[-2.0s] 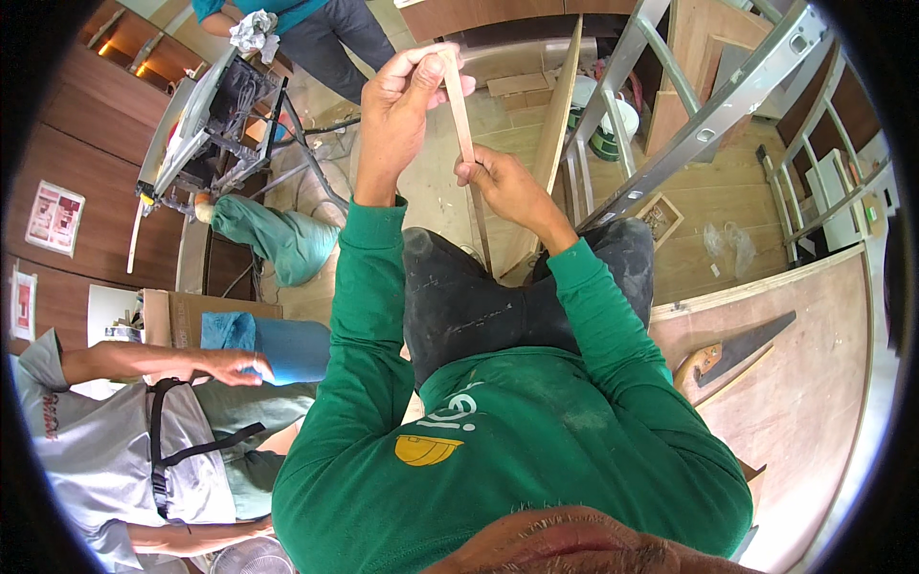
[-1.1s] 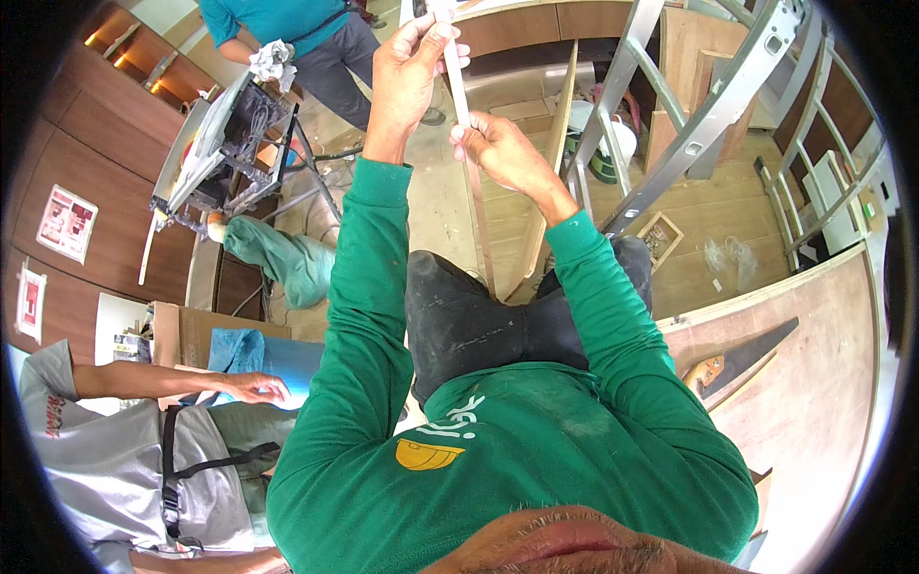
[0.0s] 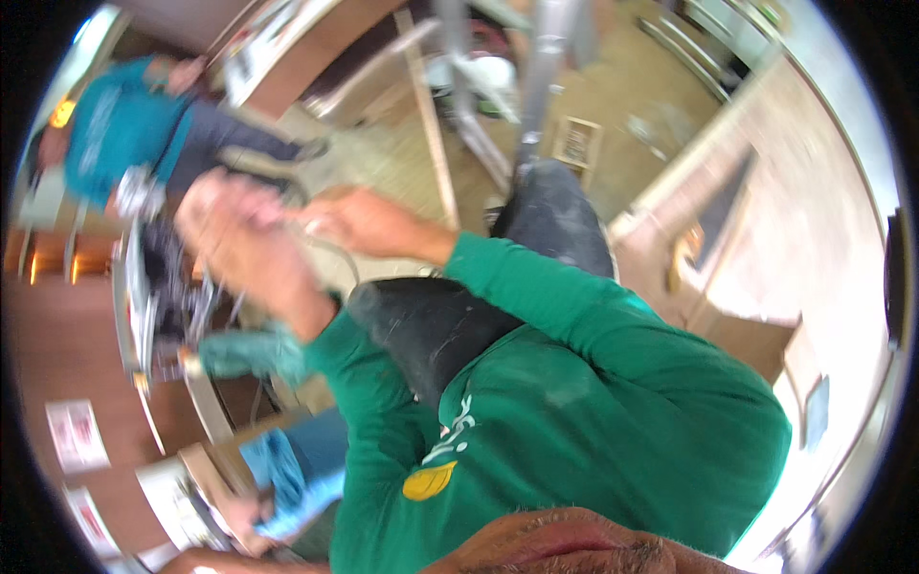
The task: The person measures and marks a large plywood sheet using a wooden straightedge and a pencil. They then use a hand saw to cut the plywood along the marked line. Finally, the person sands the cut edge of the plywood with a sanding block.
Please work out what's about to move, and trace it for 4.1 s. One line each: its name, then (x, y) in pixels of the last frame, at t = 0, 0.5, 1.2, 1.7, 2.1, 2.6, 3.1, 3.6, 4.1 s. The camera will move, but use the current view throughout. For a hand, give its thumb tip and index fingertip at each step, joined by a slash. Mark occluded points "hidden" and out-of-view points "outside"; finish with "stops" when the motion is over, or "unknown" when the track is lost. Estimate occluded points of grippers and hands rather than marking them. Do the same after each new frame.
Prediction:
thin wooden strip: (284, 215) (356, 220) (421, 200) (408, 145) (401, 144) (393, 143) (400, 147) (406, 150) (412, 153)
grey sanding block: hidden (824, 404) (826, 414) (556, 95) (402, 166) (388, 130) (405, 144) (399, 139) (398, 139)
left hand: (211, 199)/(222, 182) (267, 200)/(291, 187) (396, 158)/(408, 144) (393, 152)/(423, 143) (374, 157)/(405, 144) (385, 153)/(407, 142) (399, 147)/(385, 127) (385, 135)/(405, 125) (393, 136)/(414, 132)
right hand: (312, 232)/(284, 217) (382, 265)/(388, 224) (825, 420)/(838, 408) (649, 129)/(597, 74) (440, 160)/(378, 141) (443, 110)/(378, 90) (414, 142)/(356, 121) (424, 131)/(364, 114) (414, 131)/(355, 113)

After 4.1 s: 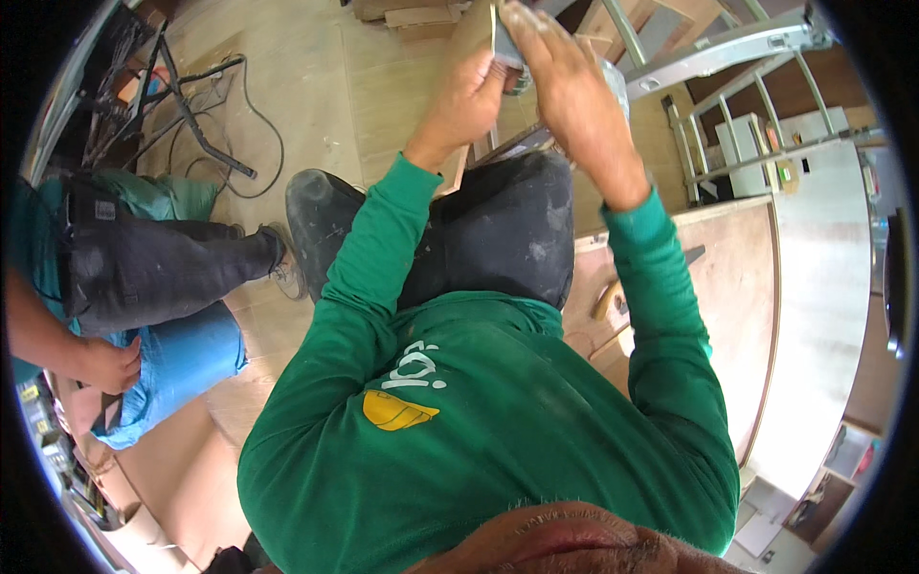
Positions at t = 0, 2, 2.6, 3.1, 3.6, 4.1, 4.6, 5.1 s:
thin wooden strip: (511, 80) (396, 89) (423, 110) (433, 101) (421, 94) (423, 116) (417, 110) (411, 104)
grey sanding block: (553, 65) (444, 39) (472, 9) (474, 0) outside (524, 25) (481, 61) (529, 94)
left hand: (514, 54)/(524, 65) (402, 36)/(392, 24) (445, 46)/(435, 29) (452, 49)/(442, 29) (434, 45)/(423, 28) (420, 53)/(408, 34) (404, 59)/(390, 36) (390, 66)/(374, 47)
right hand: (540, 66)/(515, 9) (451, 78)/(446, 15) (466, 51)/outside (482, 46)/outside (492, 28)/outside (459, 45)/outside (444, 85)/(441, 20) (461, 98)/(474, 41)

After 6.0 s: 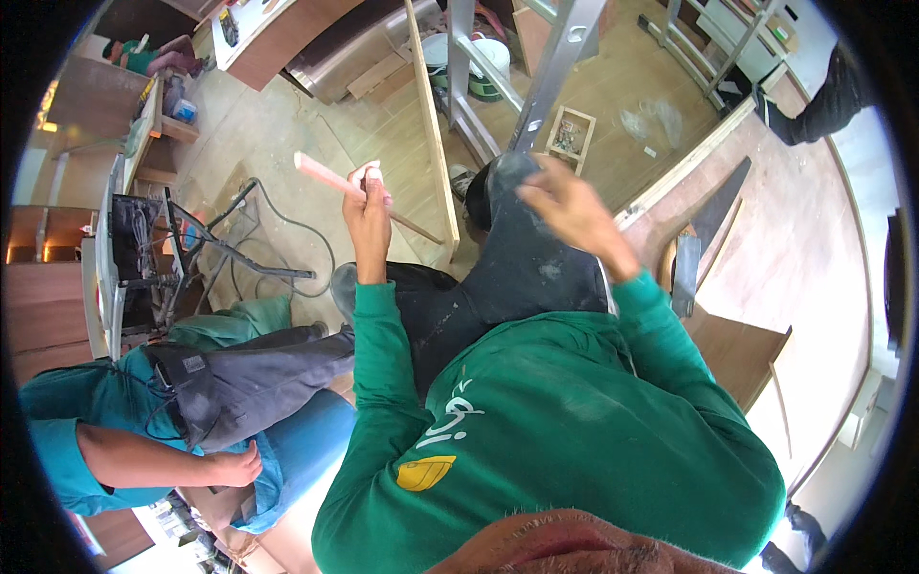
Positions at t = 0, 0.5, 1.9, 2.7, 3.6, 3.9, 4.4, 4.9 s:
thin wooden strip: (366, 198) (355, 71) (262, 130) (260, 114) (262, 121) (267, 118) (265, 131) (264, 130)
plywood panel: (431, 129) (371, 151) (347, 93) (349, 89) (340, 94) (341, 93) (340, 107) (338, 107)
left hand: (372, 171)/(378, 165) (370, 101)/(357, 93) (309, 125)/(303, 128) (314, 119)/(303, 126) (308, 122)/(299, 127) (309, 122)/(298, 127) (301, 132)/(285, 148) (302, 135)/(286, 147)
right hand: (536, 196)/(546, 167) (354, 198)/(374, 172) (486, 40)/(493, 40) (472, 48)/(476, 50) (500, 32)/(504, 32) stops

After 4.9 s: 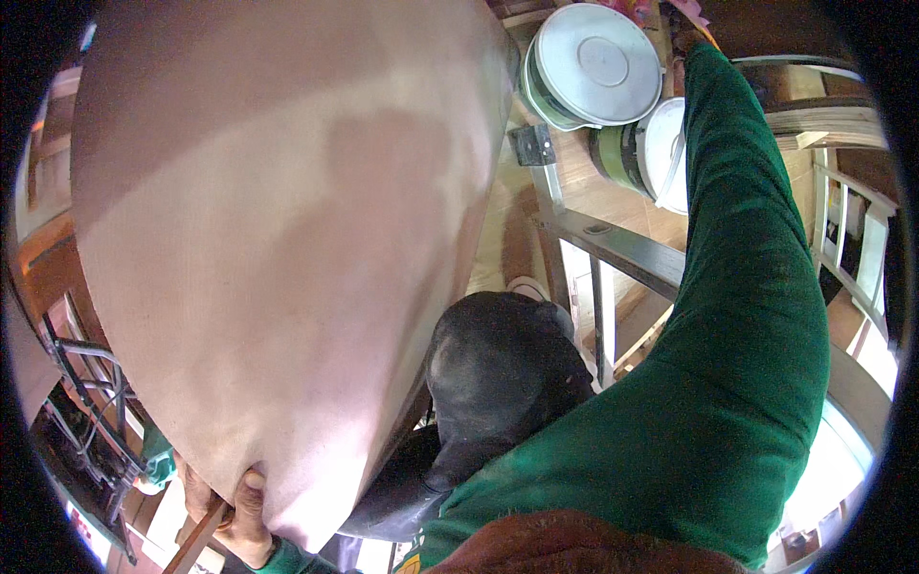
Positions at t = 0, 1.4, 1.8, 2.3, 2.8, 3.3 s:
thin wooden strip: (198, 537) (194, 528) (156, 466) (192, 419) (284, 457) (600, 486)
plywood panel: (287, 251) (291, 278) (296, 367) (327, 434) (371, 507) (556, 477)
paintbrush: hidden hidden outside (699, 36) outside (818, 245)
left hand: (256, 475)/(213, 437) (256, 472)/(227, 436) (267, 464)/(240, 424) (305, 485)/(276, 440) (349, 500)/(325, 460) (553, 486)/(518, 449)
right hand: (669, 16)/(669, 12) (676, 15)/(675, 10) (690, 30)/(687, 25) (715, 37)/(717, 40) (729, 33)/(733, 29) (798, 289)/(784, 265)

